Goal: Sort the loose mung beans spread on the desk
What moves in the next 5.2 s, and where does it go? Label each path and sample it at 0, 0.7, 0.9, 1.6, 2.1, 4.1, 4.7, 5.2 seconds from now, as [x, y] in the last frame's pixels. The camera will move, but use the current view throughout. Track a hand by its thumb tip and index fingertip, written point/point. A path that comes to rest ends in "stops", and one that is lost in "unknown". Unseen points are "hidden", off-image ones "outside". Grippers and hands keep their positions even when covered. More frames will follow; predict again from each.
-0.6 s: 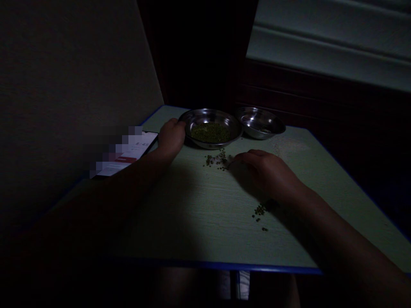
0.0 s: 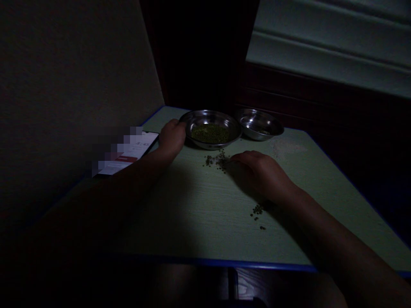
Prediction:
small clear plastic spoon: [227, 161] [233, 165] [232, 163] [223, 166] [223, 166] [237, 159] [242, 155] [271, 149]
right hand: [243, 167]/[226, 163] [248, 171]/[228, 172] [248, 170]/[229, 170] [240, 170]/[223, 168] [239, 171]/[223, 169] [252, 161]/[235, 158] [247, 159]/[238, 156] [274, 148]/[263, 147]

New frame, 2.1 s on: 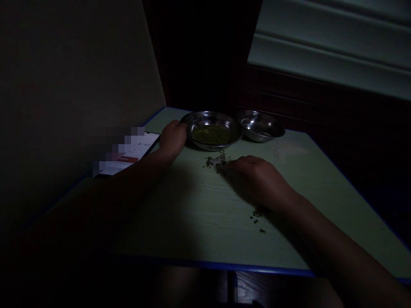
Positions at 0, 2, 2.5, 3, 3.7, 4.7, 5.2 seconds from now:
small clear plastic spoon: [223, 167] [238, 161] [243, 156] [272, 151] [222, 161] [223, 168] [226, 170]
right hand: [240, 172]/[223, 170] [253, 163]/[235, 159] [248, 160]/[239, 157] [275, 150]/[264, 148] [240, 167]/[220, 162] [244, 171]/[219, 169] [244, 171]/[220, 172]

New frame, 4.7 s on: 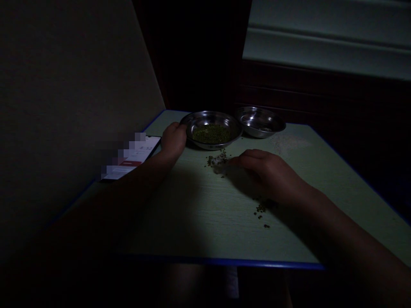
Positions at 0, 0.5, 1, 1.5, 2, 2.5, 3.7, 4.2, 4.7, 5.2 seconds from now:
small clear plastic spoon: [224, 166] [228, 168] [229, 163] [233, 162] [233, 162] [226, 166] [250, 196] [235, 156] [227, 158] [238, 150]
right hand: [246, 167]/[221, 167] [246, 168]/[222, 170] [252, 169]/[228, 164] [250, 170]/[231, 161] [250, 168]/[231, 159] [243, 172]/[223, 168] [260, 189]/[248, 203] [254, 159]/[235, 152] [237, 162]/[220, 157] [250, 155]/[237, 147]

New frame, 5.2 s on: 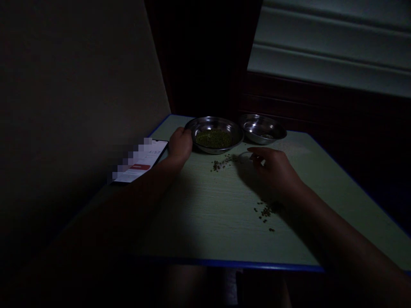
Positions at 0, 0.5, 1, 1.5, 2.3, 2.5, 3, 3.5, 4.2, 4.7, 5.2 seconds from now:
small clear plastic spoon: [241, 156] [228, 162] [232, 157] [228, 162] [230, 167] [231, 168] [235, 161] [229, 164] [242, 159] [239, 162] [241, 163]
right hand: [253, 161]/[240, 153] [239, 168]/[225, 164] [247, 163]/[231, 155] [241, 169]/[226, 165] [246, 173]/[225, 172] [249, 172]/[227, 172] [251, 169]/[232, 162] [246, 170]/[228, 165] [257, 162]/[241, 156] [256, 166]/[239, 159] [259, 168]/[242, 162]

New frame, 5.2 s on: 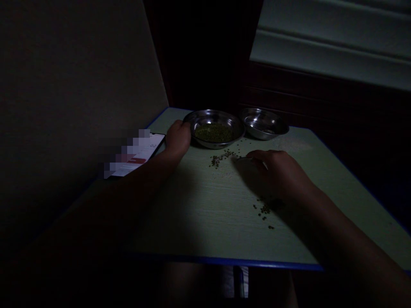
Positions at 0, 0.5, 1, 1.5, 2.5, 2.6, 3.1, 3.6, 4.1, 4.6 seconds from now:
small clear plastic spoon: [241, 159] [241, 157] [236, 161] [236, 158] [235, 160] [234, 160] [229, 162] [229, 167] [230, 169] [225, 171]
right hand: [259, 164]/[242, 158] [260, 162]/[242, 156] [255, 167]/[234, 161] [256, 163]/[233, 163] [252, 165]/[232, 163] [251, 166]/[230, 166] [243, 168]/[226, 166] [249, 171]/[228, 168] [246, 175]/[224, 173] [239, 176]/[218, 175]

